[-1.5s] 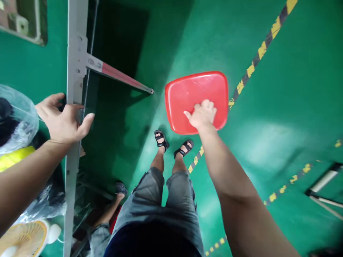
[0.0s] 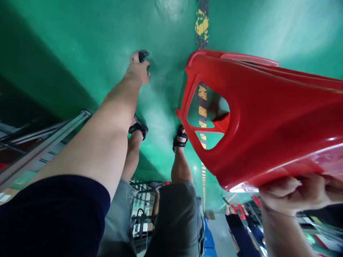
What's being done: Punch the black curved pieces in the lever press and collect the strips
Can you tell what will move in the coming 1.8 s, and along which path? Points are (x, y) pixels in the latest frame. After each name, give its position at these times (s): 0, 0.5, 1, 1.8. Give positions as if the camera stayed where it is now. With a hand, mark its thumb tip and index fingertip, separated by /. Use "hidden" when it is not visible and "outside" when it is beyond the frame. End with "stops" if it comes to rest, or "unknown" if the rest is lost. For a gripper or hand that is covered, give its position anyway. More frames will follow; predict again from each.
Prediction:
red plastic stool: (263, 121) (269, 122) (195, 167) outside
black curved piece: (144, 58) (132, 69) (79, 250) outside
left hand: (150, 75)/(144, 65) (135, 77)/(131, 75) (85, 248)/(88, 245) outside
right hand: (287, 183)/(289, 169) (285, 181)/(290, 180) unknown

